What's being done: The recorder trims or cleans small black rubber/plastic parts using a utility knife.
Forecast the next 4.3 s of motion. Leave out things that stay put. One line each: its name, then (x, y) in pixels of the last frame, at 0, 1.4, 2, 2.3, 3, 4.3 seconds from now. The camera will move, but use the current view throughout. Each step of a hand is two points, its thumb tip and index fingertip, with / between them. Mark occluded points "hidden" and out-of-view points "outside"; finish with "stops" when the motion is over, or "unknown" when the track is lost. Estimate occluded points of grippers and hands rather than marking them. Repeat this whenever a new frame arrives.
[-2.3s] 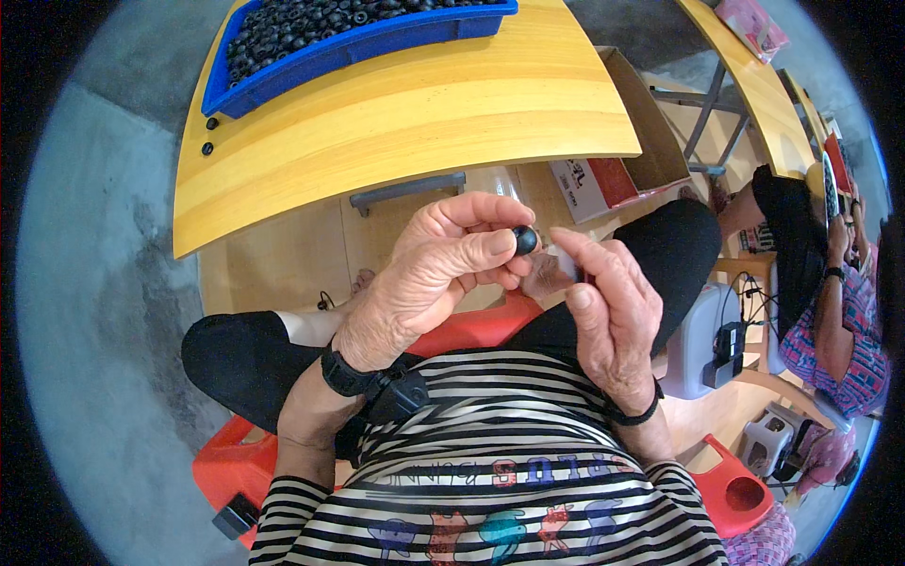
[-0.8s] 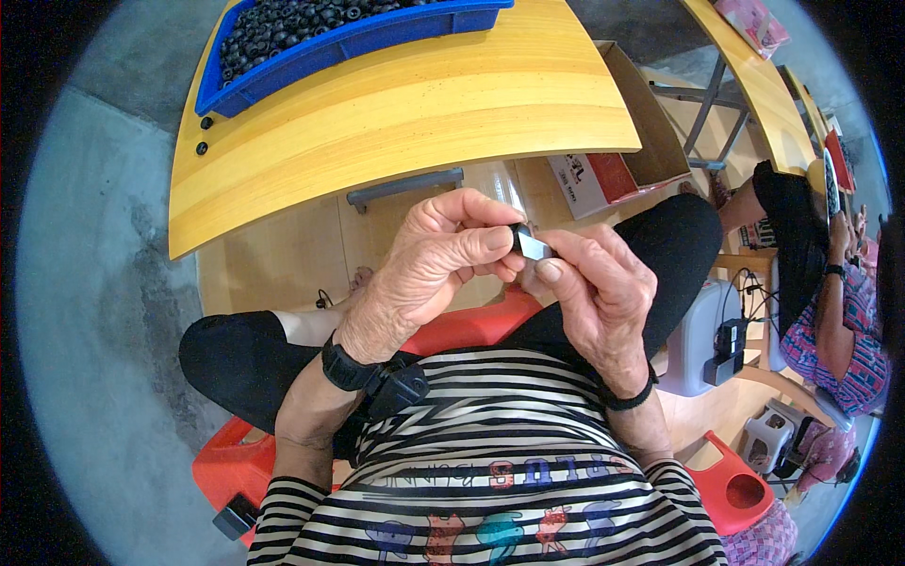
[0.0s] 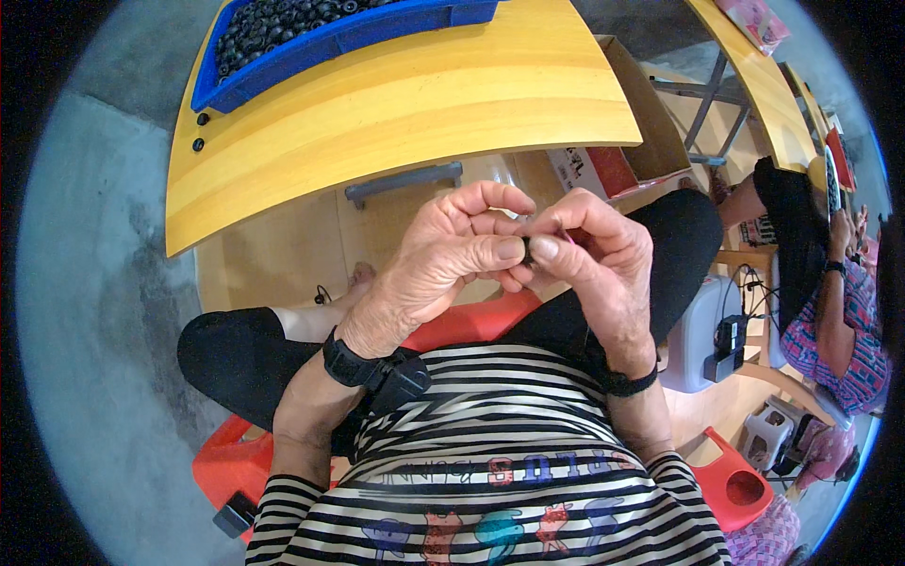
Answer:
pink utility knife: (566, 236) (547, 256) (575, 247) (588, 243) (572, 245) (655, 175)
small black rubber cap: (527, 252) (519, 240) (530, 255) (522, 243) (524, 239) (636, 156)
left hand: (512, 238)/(526, 202) (501, 213)/(517, 224) (508, 227)/(521, 240) (501, 217)/(518, 233) (502, 211)/(520, 235) (338, 18)/(325, 9)
right hand: (529, 249)/(536, 231) (536, 265)/(546, 241) (578, 210)/(567, 210) (557, 256)/(555, 215) (525, 251)/(529, 229) (660, 146)/(644, 138)

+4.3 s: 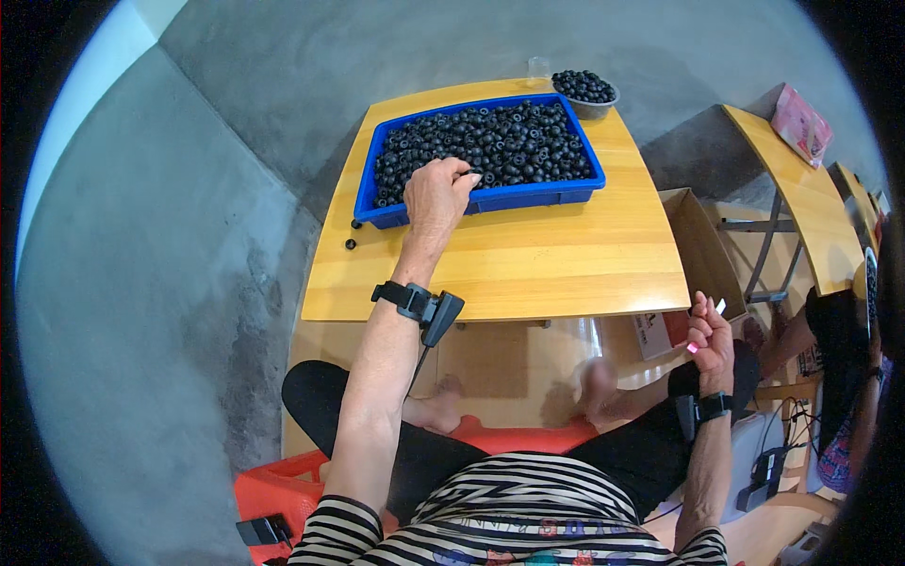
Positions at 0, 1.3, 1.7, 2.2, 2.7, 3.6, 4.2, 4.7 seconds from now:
pink utility knife: (706, 325) (580, 258) (642, 259) (654, 259) (678, 284) (702, 275) (741, 255) (724, 269)
small black rubber cap: hidden (542, 276) (595, 264) (597, 270) (614, 300) (656, 275) (694, 255) (677, 267)
left hand: (474, 179)/(463, 168) (550, 286)/(533, 231) (584, 269)/(589, 249) (583, 270)/(590, 252) (597, 294)/(599, 278) (640, 261)/(640, 260) (681, 241)/(679, 248) (660, 249)/(665, 256)
right hand: (712, 299)/(700, 293) (552, 281)/(546, 267) (607, 274)/(605, 253) (607, 285)/(607, 249) (621, 307)/(627, 286) (669, 281)/(670, 263) (704, 253)/(697, 239) (686, 272)/(685, 252)

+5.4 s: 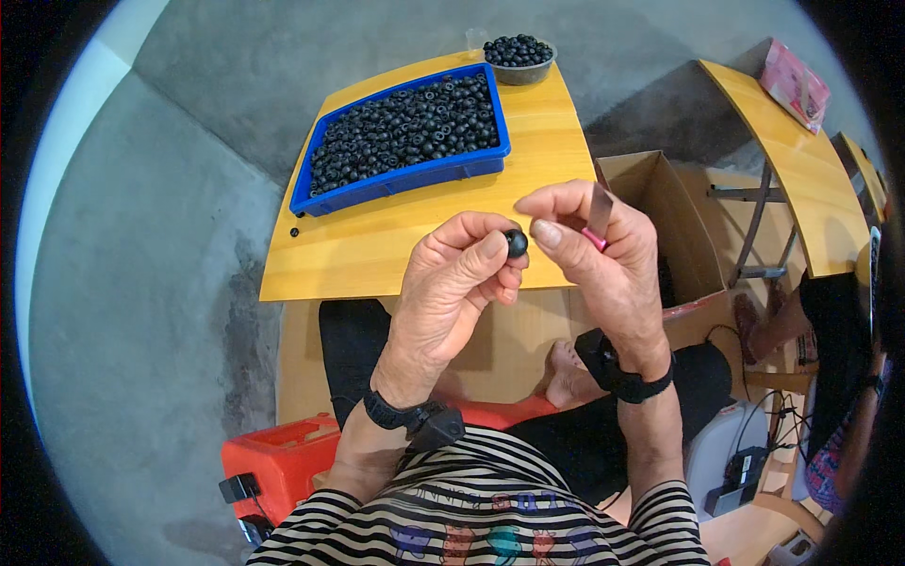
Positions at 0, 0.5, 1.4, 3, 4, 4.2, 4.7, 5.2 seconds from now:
pink utility knife: (595, 231) (522, 251) (505, 251) (574, 237) (554, 257) (555, 255) (563, 249) (555, 236)
small black rubber cap: (515, 243) (483, 235) (478, 239) (511, 262) (496, 261) (496, 258) (504, 260) (488, 243)
left hand: (489, 238)/(505, 228) (456, 231)/(473, 219) (453, 234)/(468, 221) (481, 245)/(510, 250) (470, 237)/(499, 239) (473, 243)/(494, 239) (485, 249)/(497, 240) (468, 235)/(485, 227)
right hand: (539, 230)/(533, 214) (499, 275)/(515, 236) (490, 264)/(514, 252) (517, 251)/(512, 239) (505, 261)/(499, 241) (506, 261)/(501, 241) (513, 260)/(508, 240) (521, 244)/(524, 222)

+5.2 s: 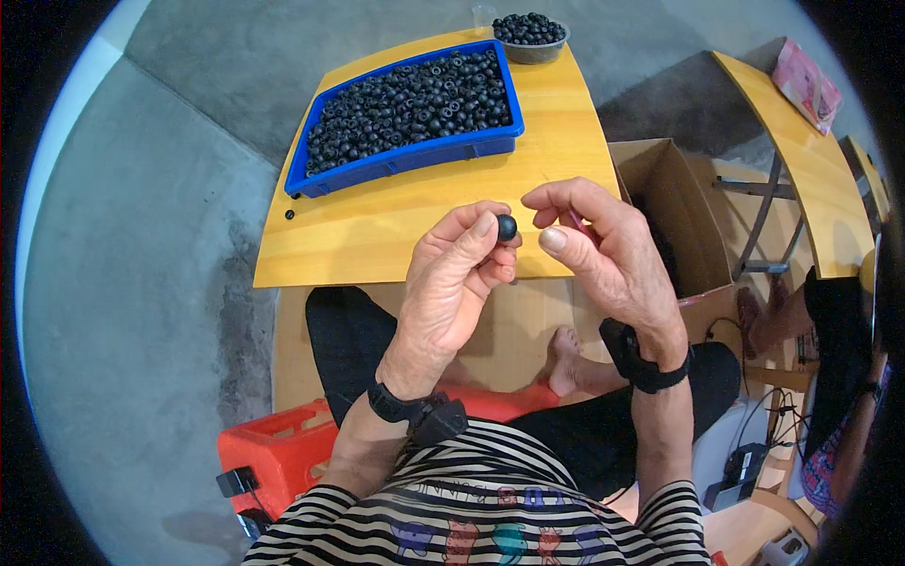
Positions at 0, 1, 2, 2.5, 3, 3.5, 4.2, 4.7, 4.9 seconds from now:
pink utility knife: (578, 222) (512, 245) (582, 201) (558, 223) (563, 229) (570, 215) (523, 258) stops
small black rubber cap: (505, 228) (484, 225) (489, 232) (521, 252) (519, 251) (508, 243) (484, 235) (491, 237) (491, 238)
left hand: (483, 219)/(501, 210) (457, 221)/(476, 209) (468, 227)/(483, 219) (498, 239)/(507, 223) (499, 239)/(502, 220) (487, 234)/(497, 213) (461, 228)/(477, 213) (464, 231)/(484, 221) (465, 232)/(485, 221)
right hand: (543, 230)/(543, 206) (516, 265)/(515, 230) (551, 231)/(553, 195) (525, 233)/(521, 241) (520, 244)/(512, 239) (536, 221)/(517, 228) (491, 292)/(513, 250) (488, 284)/(518, 252) (488, 284)/(517, 254)

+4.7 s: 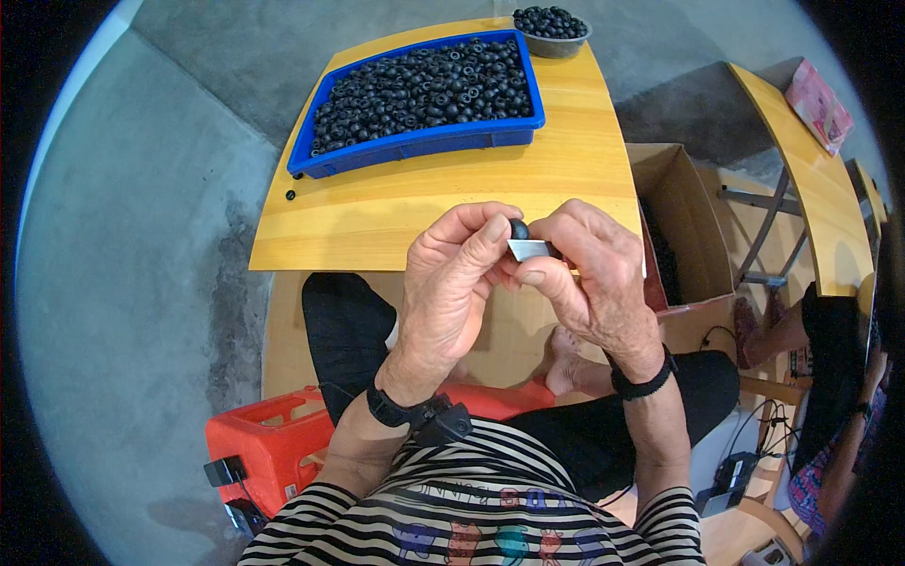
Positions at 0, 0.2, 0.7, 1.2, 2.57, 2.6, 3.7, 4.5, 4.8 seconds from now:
pink utility knife: (546, 250) (546, 250) (543, 247) (564, 203) (733, 192) (733, 197) (544, 282) (439, 317) (426, 314)
small black rubber cap: (516, 231) (516, 232) (514, 230) (525, 249) (702, 185) (705, 190) hidden hidden hidden
small black rubber cap: hidden hidden hidden hidden hidden hidden (421, 253) (385, 301) (378, 305)
left hand: (489, 222)/(509, 213) (489, 223)/(510, 214) (489, 222)/(506, 217) (500, 235)/(513, 231) (452, 112)/(448, 102) (445, 108)/(438, 99) (411, 269)/(432, 231) (363, 293)/(390, 263) (360, 297)/(379, 267)
right hand: (511, 280)/(541, 249) (510, 280)/(540, 250) (510, 274)/(543, 251) (553, 218)/(565, 219) (707, 186)/(702, 182) (710, 191)/(706, 187) (477, 281)/(488, 232) (384, 313)/(389, 276) (376, 315)/(377, 284)

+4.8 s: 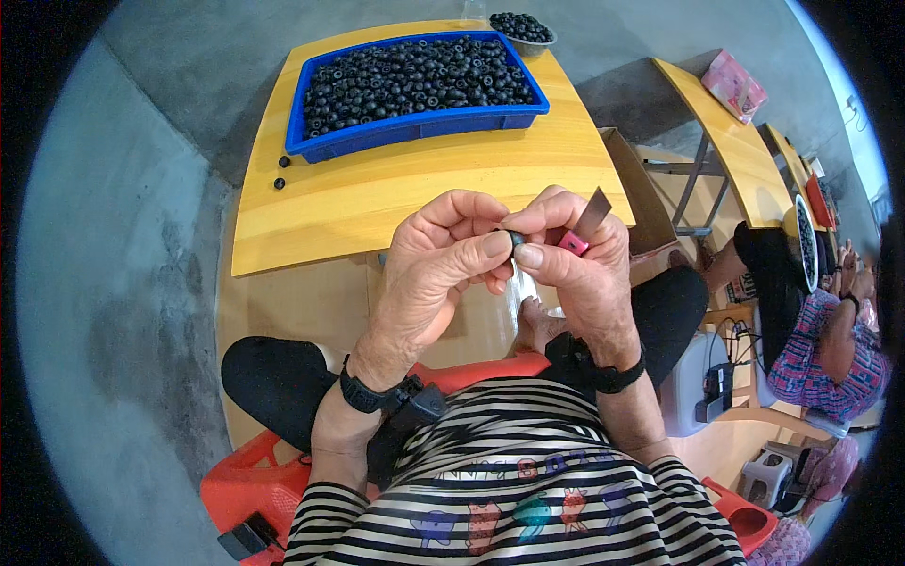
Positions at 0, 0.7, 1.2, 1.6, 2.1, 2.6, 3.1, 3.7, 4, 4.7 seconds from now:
pink utility knife: (578, 236) (585, 236) (594, 248) (602, 240) (611, 267) (600, 242) (614, 234) (679, 219) (675, 226) (605, 223)
small black rubber cap: (515, 243) (516, 249) (536, 270) (538, 271) (557, 275) (562, 261) (579, 247) (656, 201) hidden hidden
left hand: (500, 237)/(502, 211) (496, 242)/(506, 212) (523, 265)/(524, 228) (531, 273)/(530, 225) (542, 267)/(545, 239) (553, 257)/(556, 237) (571, 244)/(574, 230) (449, 100)/(441, 85) (446, 103)/(434, 92) (553, 200)/(559, 190)
right hand: (514, 254)/(513, 224) (540, 246)/(524, 232) (543, 263)/(539, 253) (561, 251)/(541, 250) (560, 272)/(550, 256) (568, 255)/(560, 249) (587, 243)/(576, 240) (671, 200)/(665, 197) (669, 208)/(662, 203) (559, 229)/(565, 183)

